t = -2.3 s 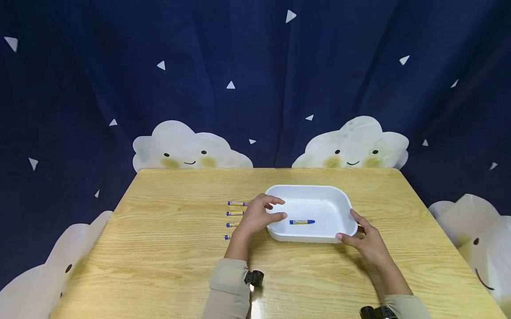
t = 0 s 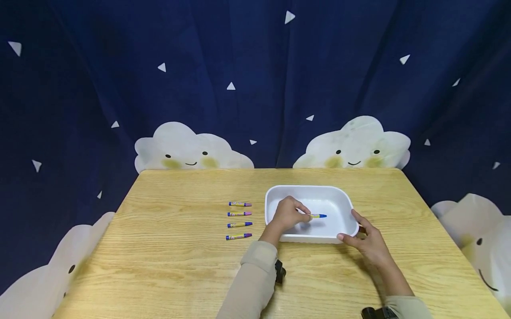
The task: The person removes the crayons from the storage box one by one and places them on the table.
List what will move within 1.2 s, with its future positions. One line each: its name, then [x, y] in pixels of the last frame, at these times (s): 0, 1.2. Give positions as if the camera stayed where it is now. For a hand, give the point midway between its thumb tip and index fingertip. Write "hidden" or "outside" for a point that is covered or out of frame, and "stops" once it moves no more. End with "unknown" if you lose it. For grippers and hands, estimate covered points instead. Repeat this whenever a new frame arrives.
blue crayon: [314, 216] [280, 238]
left hand: [312, 217] [278, 239]

